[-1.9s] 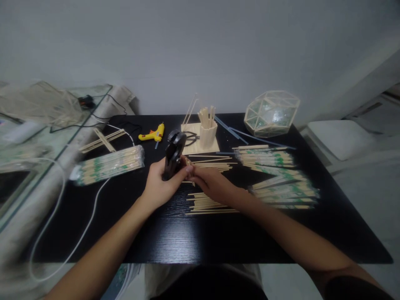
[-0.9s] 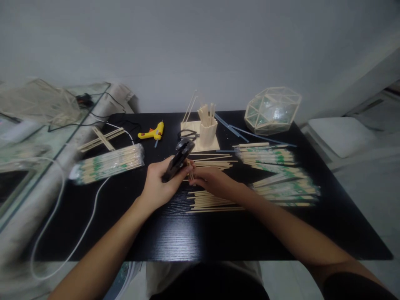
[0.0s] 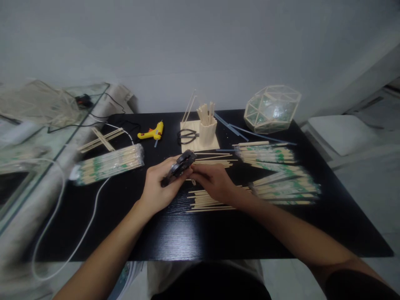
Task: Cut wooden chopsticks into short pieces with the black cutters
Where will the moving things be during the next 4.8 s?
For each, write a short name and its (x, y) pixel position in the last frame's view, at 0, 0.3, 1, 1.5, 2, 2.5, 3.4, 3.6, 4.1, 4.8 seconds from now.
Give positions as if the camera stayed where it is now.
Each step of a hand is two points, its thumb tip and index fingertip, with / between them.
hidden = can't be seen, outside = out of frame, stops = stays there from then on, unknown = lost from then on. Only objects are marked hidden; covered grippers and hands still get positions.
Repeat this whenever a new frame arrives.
black cutters: (178, 167) (177, 167) (174, 169) (174, 170) (172, 170) (167, 159) (190, 165) (187, 163) (188, 165) (189, 168)
wooden chopstick: (191, 176) (190, 174) (190, 174) (190, 174) (189, 174) (174, 153) (218, 177) (215, 174) (208, 169) (204, 169)
short wooden chopstick: (193, 178) (192, 177) (193, 178) (193, 178) (192, 179) (217, 166) hidden hidden hidden hidden
left hand: (190, 172)/(191, 167) (180, 171)/(184, 164) (157, 177)/(163, 158) (154, 179)/(159, 169) (146, 181)/(153, 173) (164, 168)/(165, 159) (186, 171)/(190, 174) (185, 169)/(186, 174) (187, 174)/(185, 170) (188, 176)/(186, 175)
right hand: (189, 174)/(185, 178) (188, 175)/(184, 177) (188, 174)/(184, 178) (187, 174)/(185, 178) (185, 175)/(185, 180) (204, 162)/(203, 161) (199, 168)/(201, 175) (198, 156)/(202, 170) (198, 163)/(200, 171) (194, 165)/(203, 175)

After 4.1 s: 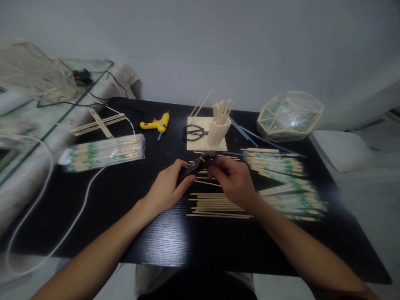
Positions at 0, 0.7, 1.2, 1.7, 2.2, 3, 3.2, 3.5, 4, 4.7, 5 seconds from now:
black cutters: (194, 165) (195, 168) (196, 169) (195, 168) (198, 173) (198, 173) (198, 173) (198, 173) (196, 166) (193, 158) (178, 148)
wooden chopstick: (217, 173) (215, 173) (215, 177) (216, 178) (230, 205) (233, 207) (237, 207) (239, 197) (266, 174) (284, 169) (221, 169)
left hand: (193, 175)/(189, 170) (194, 177)/(190, 175) (194, 178)/(185, 182) (193, 175)/(184, 183) (195, 179)/(193, 188) (196, 178)/(192, 190) (196, 178)/(191, 190) (195, 177)/(188, 190) (193, 173)/(182, 186) (188, 166)/(181, 182) (175, 152)/(179, 173)
right hand: (207, 165)/(208, 174) (205, 167)/(211, 179) (205, 170)/(205, 178) (205, 167)/(207, 176) (208, 186)/(204, 165) (207, 182)/(202, 166) (208, 182)/(202, 166) (208, 180)/(201, 161) (243, 148)/(243, 131) (267, 137)/(275, 132) (206, 168)/(206, 167)

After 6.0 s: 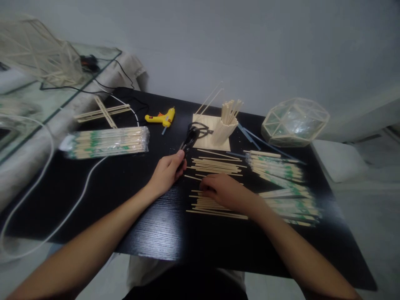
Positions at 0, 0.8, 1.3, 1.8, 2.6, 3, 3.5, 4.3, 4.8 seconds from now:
black cutters: (186, 148) (188, 145) (180, 144) (175, 145) (198, 164) stops
wooden chopstick: hidden (213, 178) (222, 171) (207, 170) (225, 170) stops
left hand: (183, 149)/(185, 170) (184, 151)/(185, 170) (189, 153)/(189, 164) (190, 158)/(187, 164) (195, 173)/(195, 165) (194, 174)/(195, 166) (195, 174)/(195, 169) (193, 175)/(192, 174) (189, 177)/(187, 178)
right hand: (204, 190)/(200, 192) (212, 184)/(203, 185) (235, 153)/(220, 166) (206, 173)/(204, 174) (212, 163)/(210, 168) (211, 162)/(211, 171) stops

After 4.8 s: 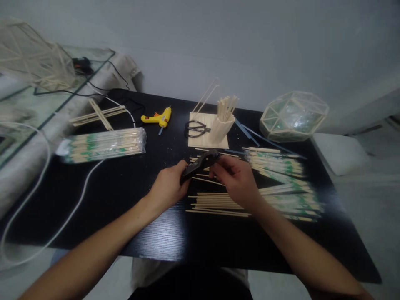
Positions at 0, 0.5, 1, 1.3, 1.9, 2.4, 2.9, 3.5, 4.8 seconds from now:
wooden chopstick: (224, 170) (223, 172) (221, 176) (221, 176) (223, 170) (222, 171) (221, 174) (223, 175) (234, 166)
left hand: (187, 177)/(185, 178) (188, 175)/(189, 175) (187, 177)/(193, 174) (188, 178)/(191, 178) (188, 175)/(186, 176) (187, 174)/(188, 174) (187, 176)/(192, 174) (186, 179)/(184, 181) (181, 173)/(181, 172)
right hand: (210, 162)/(209, 172) (208, 167)/(214, 179) (209, 173)/(206, 179) (210, 173)/(207, 180) (206, 165)/(208, 170) (212, 166)/(207, 174) (207, 170)/(208, 181) (210, 168)/(212, 180) (213, 163)/(219, 169)

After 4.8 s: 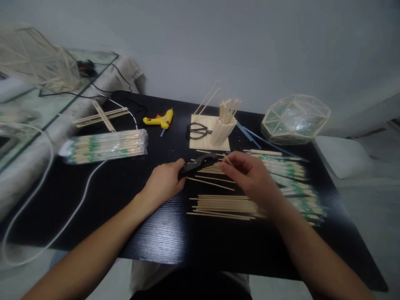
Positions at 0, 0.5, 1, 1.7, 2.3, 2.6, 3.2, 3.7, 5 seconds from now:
black cutters: (196, 164) (196, 167) (196, 169) (196, 167) (195, 167) (195, 167) (193, 165) (192, 165) (162, 141)
wooden chopstick: (236, 169) (230, 174) (232, 179) (231, 177) (230, 177) (231, 177) (220, 179) stops
left hand: (183, 175)/(182, 174) (183, 176)/(181, 173) (183, 177)/(182, 172) (184, 173)/(184, 162) (183, 173)/(184, 162) (183, 173)/(184, 162) (182, 173)/(182, 163) (184, 172)/(185, 164) (183, 154)/(177, 158)
right hand: (215, 166)/(221, 172) (210, 173)/(203, 166) (207, 174)/(206, 169) (208, 173)/(206, 168) (209, 174)/(207, 169) (209, 174)/(208, 172) (223, 163)/(225, 164) (308, 116)/(300, 123) (229, 150)/(232, 150)

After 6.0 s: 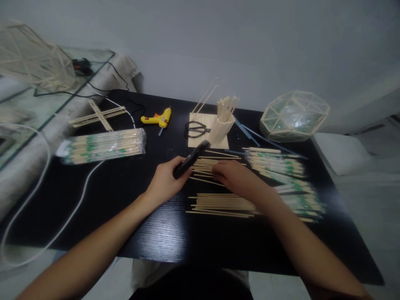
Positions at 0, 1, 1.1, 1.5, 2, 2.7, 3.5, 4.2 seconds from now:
black cutters: (189, 161) (184, 155) (182, 154) (178, 148) (204, 140) (191, 157) (185, 160) (183, 166)
pair of wooden chopsticks: hidden (212, 164) (211, 161) (210, 151) (211, 166) (201, 170) (197, 173) (197, 174)
left hand: (191, 169)/(190, 168) (186, 164)/(185, 163) (186, 163)/(185, 162) (191, 159)/(190, 155) (216, 156)/(211, 152) (207, 169)/(203, 163) (201, 173)/(196, 167) (195, 174)/(197, 167)
right hand: (214, 174)/(216, 179) (228, 174)/(216, 176) (225, 170)/(216, 173) (211, 159)/(203, 163) (208, 166)/(204, 174) (197, 175)/(192, 181) (195, 179)/(192, 184) (194, 179)/(191, 181)

